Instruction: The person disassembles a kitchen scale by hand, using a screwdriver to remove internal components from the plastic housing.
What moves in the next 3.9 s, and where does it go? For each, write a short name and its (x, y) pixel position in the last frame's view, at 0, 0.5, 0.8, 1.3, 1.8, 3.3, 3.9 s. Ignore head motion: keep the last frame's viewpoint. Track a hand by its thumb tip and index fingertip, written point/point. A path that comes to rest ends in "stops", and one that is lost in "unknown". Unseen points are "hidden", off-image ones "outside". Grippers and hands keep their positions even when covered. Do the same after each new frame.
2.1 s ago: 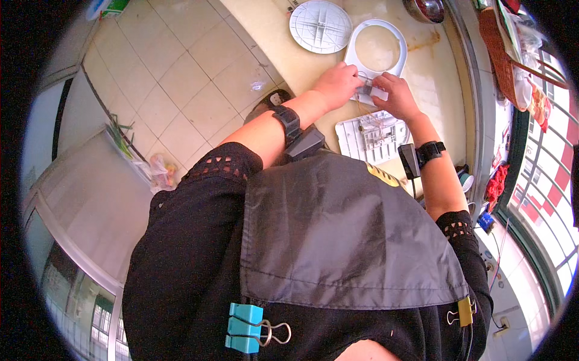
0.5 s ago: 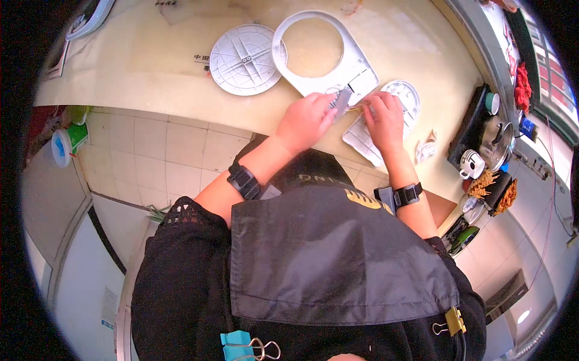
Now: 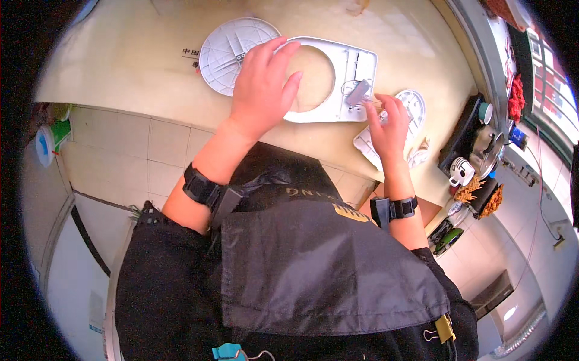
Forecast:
white scale housing with round opening: (327, 79) (330, 87) (333, 99) (323, 107) (326, 109) (327, 118) (328, 120)
white ribbed scale base: (396, 128) (396, 128) (396, 128) (405, 129) (420, 104) stops
small gray wired circuit board: (358, 93) (362, 86) (366, 90) (352, 106) (372, 93) (388, 77) (388, 77)
small white rectangular display plate: (364, 65) (364, 65) (364, 65) (364, 65) (348, 77) (343, 85) (344, 87)
left hand: (296, 72)/(298, 45) (287, 80)/(284, 53) (285, 104)/(283, 77) (262, 100)/(265, 73) (318, 81)/(345, 66) (316, 86)/(331, 74) (317, 88)/(334, 76)
right hand: (369, 107)/(377, 96) (355, 98)/(376, 87) (359, 102)/(372, 95) (363, 140)/(372, 132) (402, 137)/(409, 129) (335, 90)/(343, 77) (338, 92)/(346, 79)

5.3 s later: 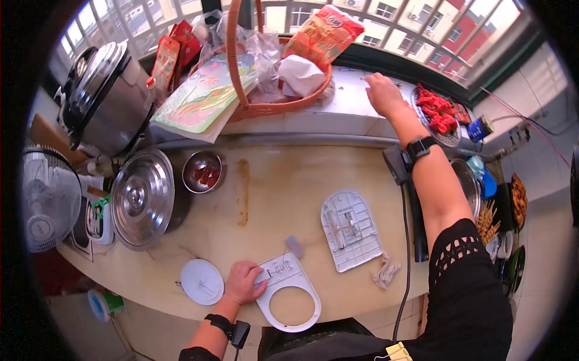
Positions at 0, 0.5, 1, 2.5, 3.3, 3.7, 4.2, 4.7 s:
clear-handled screwdriver: hidden hidden hidden (278, 296) (283, 293) (282, 295) (283, 295) (299, 299)
left hand: (264, 281)/(260, 272) (266, 284)/(262, 273) (261, 278)/(259, 269) (254, 274)/(255, 266) (259, 274)/(257, 264) (260, 273)/(258, 266) (261, 273)/(260, 267) (259, 277)/(258, 270)
right hand: (368, 89)/(366, 81) (351, 66)/(349, 63) unknown

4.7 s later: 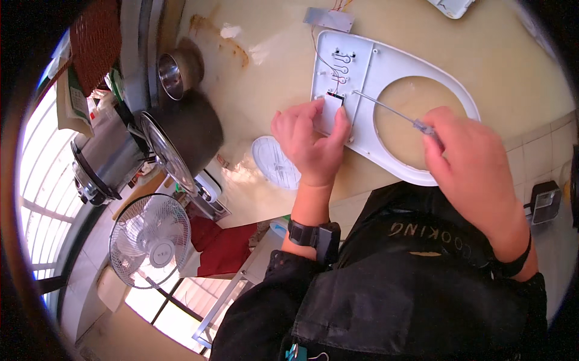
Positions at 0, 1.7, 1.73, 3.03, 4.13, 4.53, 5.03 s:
white scale housing with round opening: (389, 104) (376, 106) (377, 105) (381, 103) stops
small white rectangular display plate: (330, 112) (318, 114) (319, 114) (324, 119) (326, 117) (327, 116) (330, 112)
clear-handled screwdriver: (412, 122) (393, 95) (385, 101) (341, 103) (359, 111) (366, 106) (376, 100)
left hand: (340, 111)/(323, 104) (326, 121)/(308, 113) (328, 121)/(309, 112) (335, 120)/(313, 111) unknown
right hand: (428, 139)/(434, 125) (427, 103)/(404, 72) (419, 111)/(395, 82) (378, 112)/(354, 99) (397, 114)/(369, 101) (403, 117)/(378, 100) (415, 112)/(389, 94)

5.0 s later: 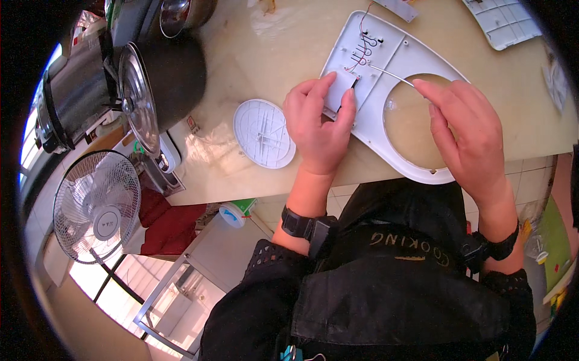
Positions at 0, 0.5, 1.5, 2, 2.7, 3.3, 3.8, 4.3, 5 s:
white scale housing with round opening: (398, 95) (397, 94) (399, 96) (400, 95) (400, 94) (401, 94) (383, 90) (380, 101) (385, 98)
small white rectangular display plate: (340, 90) (342, 88) (348, 86) (346, 86) (346, 93) (341, 96) (352, 103) (353, 90) (361, 78)
clear-handled screwdriver: (413, 86) (412, 84) (465, 59) (491, 39) (429, 104) (480, 53) (459, 57) stops
left hand: (349, 95)/(332, 76) (352, 94)/(334, 76) (359, 94)/(335, 77) (358, 94)/(334, 81) (355, 97)/(339, 82) (353, 102)/(330, 85) (367, 110)/(334, 92) (355, 121)/(330, 109) (355, 120)/(332, 108)
right hand: (438, 111)/(423, 86) (437, 110)/(421, 85) (473, 77)/(461, 48) (495, 57)/(485, 31) (448, 111)/(440, 95) (487, 58)/(485, 43) (369, 89)/(366, 75) (362, 73)/(362, 64) (373, 60)/(371, 53)

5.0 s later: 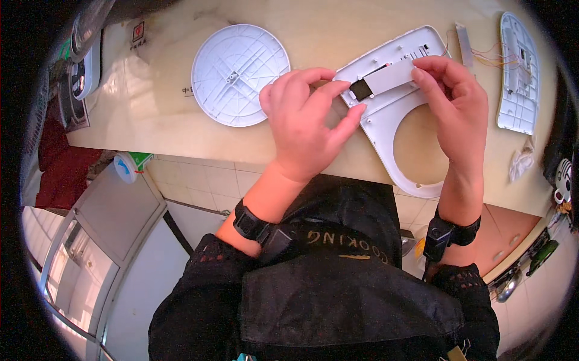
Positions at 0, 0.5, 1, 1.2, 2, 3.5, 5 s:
white scale housing with round opening: (405, 108) (405, 107) (405, 105) (405, 106) (408, 111) (396, 115) (393, 118)
small white rectangular display plate: (390, 77) (382, 76) (378, 78) (373, 82) (363, 85) (356, 78) (352, 83)
clear-handled screwdriver: (484, 120) (484, 120) (484, 120) (484, 120) (484, 120) (404, 137) (395, 129)
right hand: (416, 73)/(414, 64) (408, 66)/(406, 62) (405, 71)/(404, 63) (402, 75)/(400, 68) (473, 106)/(481, 96) (406, 152)/(419, 161) (393, 146)/(407, 148)

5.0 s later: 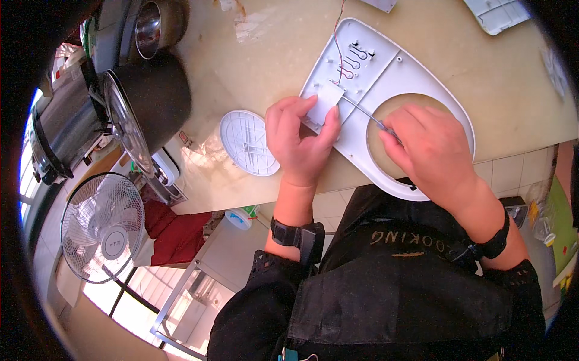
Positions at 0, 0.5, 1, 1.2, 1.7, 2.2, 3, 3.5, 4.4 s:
small white rectangular display plate: (326, 102) (325, 104) (325, 104) (324, 107) (322, 114) (325, 119) (327, 118) (328, 123) (326, 131)
clear-handled screwdriver: (377, 122) (371, 122) (368, 120) (369, 121) (368, 124) (370, 125) (372, 125) (370, 127) (368, 129)
left hand: (334, 111)/(313, 100) (334, 113)/(313, 103) (336, 111)/(315, 94) (337, 110)/(315, 96) (334, 115)/(314, 107) (335, 119)/(315, 114) (337, 118)/(321, 97) (337, 120)/(328, 104) (333, 127)/(327, 114)
right hand: (386, 137)/(399, 133) (379, 132)/(391, 131) (376, 129)/(386, 125) (376, 132)/(388, 124) (373, 134)/(386, 126) stops

